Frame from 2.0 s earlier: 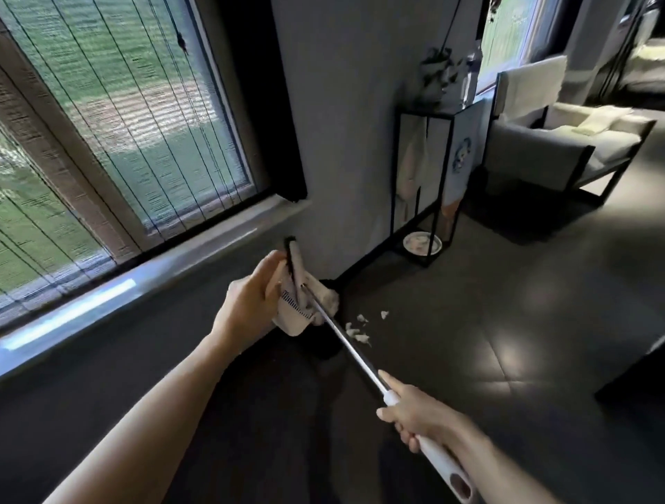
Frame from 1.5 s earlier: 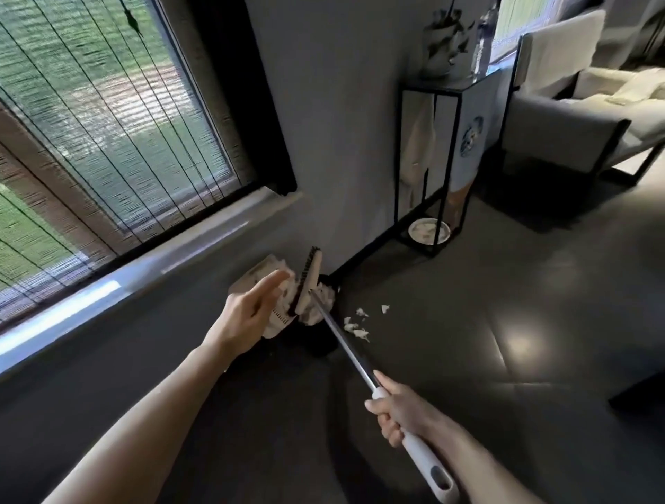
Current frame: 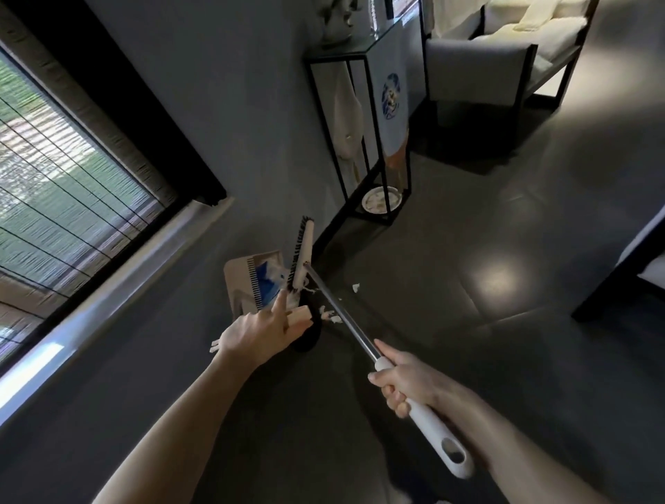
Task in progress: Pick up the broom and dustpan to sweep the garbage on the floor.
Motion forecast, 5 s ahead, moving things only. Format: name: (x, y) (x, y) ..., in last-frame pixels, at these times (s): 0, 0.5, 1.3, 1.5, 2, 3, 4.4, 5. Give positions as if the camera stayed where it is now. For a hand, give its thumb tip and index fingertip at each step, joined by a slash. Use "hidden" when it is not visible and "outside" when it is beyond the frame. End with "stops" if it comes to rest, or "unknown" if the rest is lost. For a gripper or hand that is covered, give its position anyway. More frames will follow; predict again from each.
broom with white grip: (348, 322) (327, 319) (318, 337) (322, 342) (304, 343) (321, 336) (311, 336) (319, 336)
beige long-handled dustpan: (253, 283) (229, 286) (242, 274) (240, 283) (205, 294) (225, 298) (221, 286) (224, 292)
crumpled blue wrapper: (266, 283) (242, 286) (260, 283) (259, 294) (254, 300) (244, 312) (259, 303) (258, 317)
wad of white paper scraps: (281, 274) (277, 301) (285, 290) (285, 297) (259, 333) stops
left hand: (306, 317)/(282, 282) (281, 322)/(252, 285) (265, 316)/(245, 270) (244, 309)/(225, 266) (221, 316)/(199, 276) (223, 327)/(206, 286) (232, 325)/(221, 290) (249, 337)/(242, 303)
right hand: (370, 378)/(373, 336) (358, 379)/(355, 329) (339, 384)/(338, 346) (344, 395)/(343, 354) (341, 402)/(333, 352) (346, 381)/(344, 343) (332, 379)/(327, 341) (342, 388)/(340, 344)

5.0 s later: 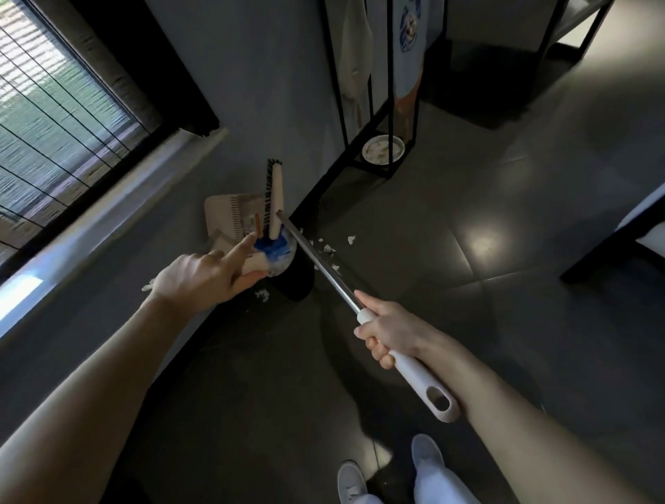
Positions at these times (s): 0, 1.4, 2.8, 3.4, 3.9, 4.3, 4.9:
broom with white grip: (332, 277) (337, 281) (339, 294) (331, 296) (320, 281) (332, 282) (341, 270)
beige long-handled dustpan: (234, 220) (244, 234) (248, 240) (224, 237) (221, 260) (241, 265) (223, 241)
left hand: (265, 270)/(251, 236) (252, 279)/(243, 245) (254, 313)/(232, 274) (217, 310)/(194, 268) (222, 335)/(211, 295) (242, 318)/(222, 284) (240, 322)/(235, 274)
right hand: (357, 330)/(353, 287) (355, 339)/(357, 293) (352, 348)/(354, 304) (342, 347)/(344, 304) (333, 334)/(335, 290) (348, 332)/(348, 290) (362, 327)/(359, 278)

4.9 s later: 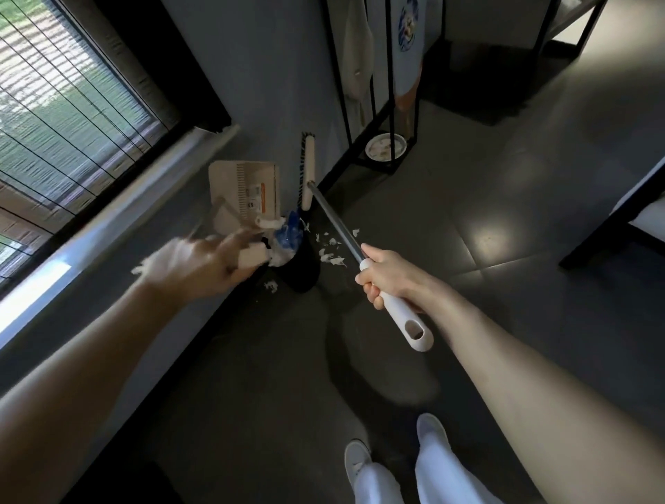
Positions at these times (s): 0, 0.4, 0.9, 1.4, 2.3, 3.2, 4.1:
broom with white grip: (343, 232) (367, 255) (363, 227) (387, 304) outside hidden hidden
beige long-handled dustpan: (244, 195) (277, 225) (257, 216) (260, 446) outside hidden hidden
left hand: (259, 261)/(253, 227) (296, 305)/(306, 266) (262, 261)/(246, 221) (148, 399)/(116, 343) unknown
right hand: (361, 278)/(359, 241) (382, 298)/(382, 265) (378, 272)/(378, 236) (421, 364)/(414, 305) outside unknown

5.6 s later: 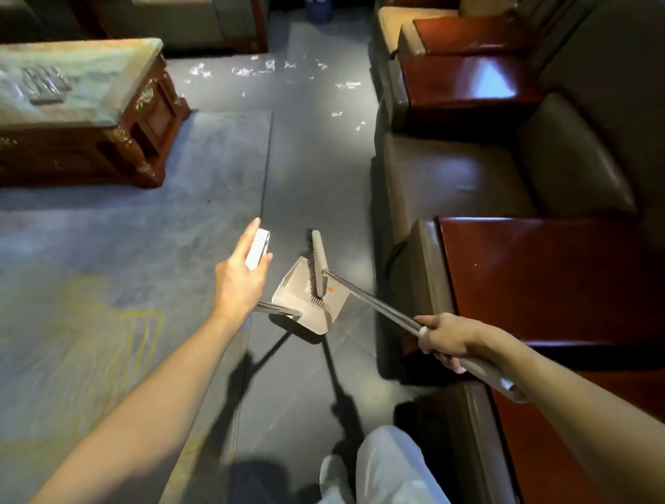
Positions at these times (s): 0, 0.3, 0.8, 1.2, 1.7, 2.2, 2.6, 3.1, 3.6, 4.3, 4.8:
broom with white grip: (381, 307) (375, 174) (363, 59) (369, 19) (376, 23) (356, 21) (349, 7) (340, 9) outside outside outside
beige long-handled dustpan: (309, 298) (326, 183) (330, 65) (329, 23) (335, 13) (335, 8) (319, 8) (314, 8) outside outside outside
left hand: (268, 255)/(256, 220) (285, 137)/(275, 111) (303, 33)/(293, 18) (312, 2)/outside (324, 2)/outside outside outside outside outside outside outside
right hand: (426, 348)/(412, 319) (404, 200)/(397, 184) (384, 69)/(378, 70) (382, 28)/(379, 29) (387, 24)/(386, 30) (367, 18)/(365, 27) (361, 10)/(357, 10) (358, 4)/(352, 12) outside outside outside

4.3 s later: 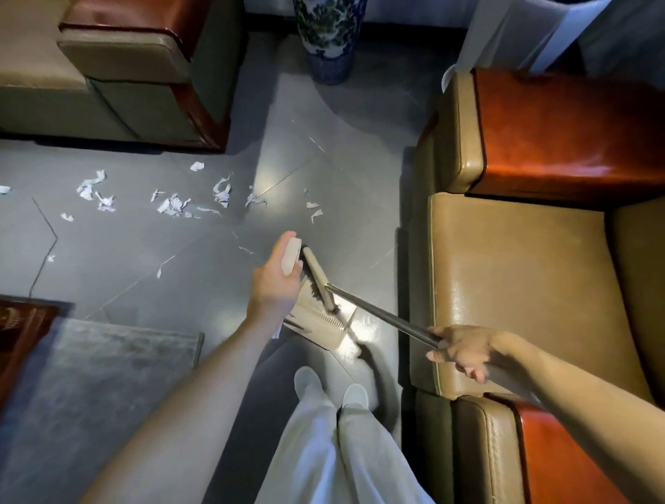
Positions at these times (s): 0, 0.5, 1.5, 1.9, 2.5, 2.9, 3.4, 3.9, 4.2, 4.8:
broom with white grip: (390, 317) (367, 208) (331, 124) (317, 123) (256, 65) (240, 81) (204, 47) (144, 77) (185, 92) (241, 55)
beige long-handled dustpan: (317, 315) (278, 254) (276, 155) (254, 129) (223, 110) (214, 82) (205, 74) (156, 102) (154, 109) (213, 94)
left hand: (298, 262)/(296, 236) (243, 219)/(236, 196) (223, 138)/(212, 113) (203, 100)/(191, 74) (172, 96)/(154, 84) (173, 80)/(152, 72) (158, 92)/(133, 84) (89, 114)/(60, 109) (78, 117)/(49, 111) (167, 111)/(142, 94)
right hand: (427, 354)/(428, 332) (400, 235)/(401, 220) (377, 125)/(356, 119) (348, 125)/(336, 124) (294, 59)/(278, 63) (276, 53)/(264, 73) (236, 19)/(217, 35) (176, 56)/(170, 68) (208, 53)/(196, 78) (275, 23)/(254, 37)

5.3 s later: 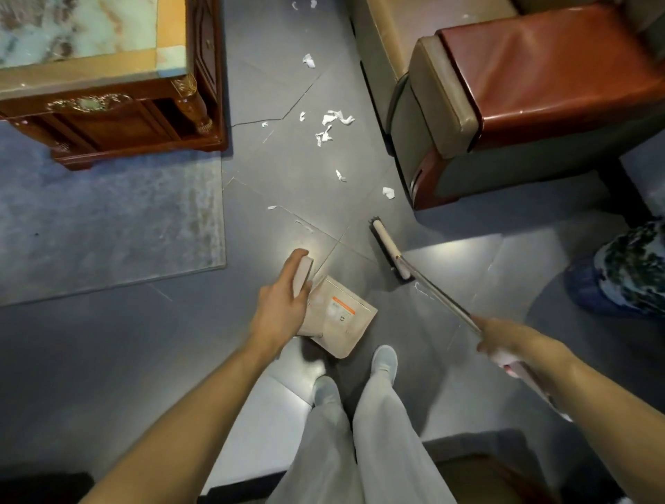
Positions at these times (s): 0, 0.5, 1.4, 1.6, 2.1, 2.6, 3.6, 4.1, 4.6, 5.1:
broom with white grip: (445, 299) (407, 334) (338, 287) (315, 210) (294, 160) (326, 110) (316, 157) (396, 148) (309, 218) (286, 248)
beige long-handled dustpan: (337, 317) (318, 335) (251, 305) (240, 253) (240, 152) (248, 130) (233, 139) (250, 133) (206, 185) (201, 191)
left hand: (306, 276)/(309, 250) (283, 292)/(283, 264) (208, 268)/(202, 246) (186, 223)/(177, 202) (178, 133)/(169, 103) (183, 111)/(178, 84) (218, 103)/(220, 75) (199, 100)/(202, 66) (188, 151)/(191, 120) (195, 151)/(198, 125)
right hand: (494, 356)/(472, 317) (467, 387)/(438, 348) (396, 307)/(365, 288) (368, 230)/(340, 216) (337, 161)/(325, 168) (376, 118)/(348, 118) (355, 184)/(340, 173) (425, 169)/(413, 163) (329, 252)/(316, 241) (304, 298)/(302, 271)

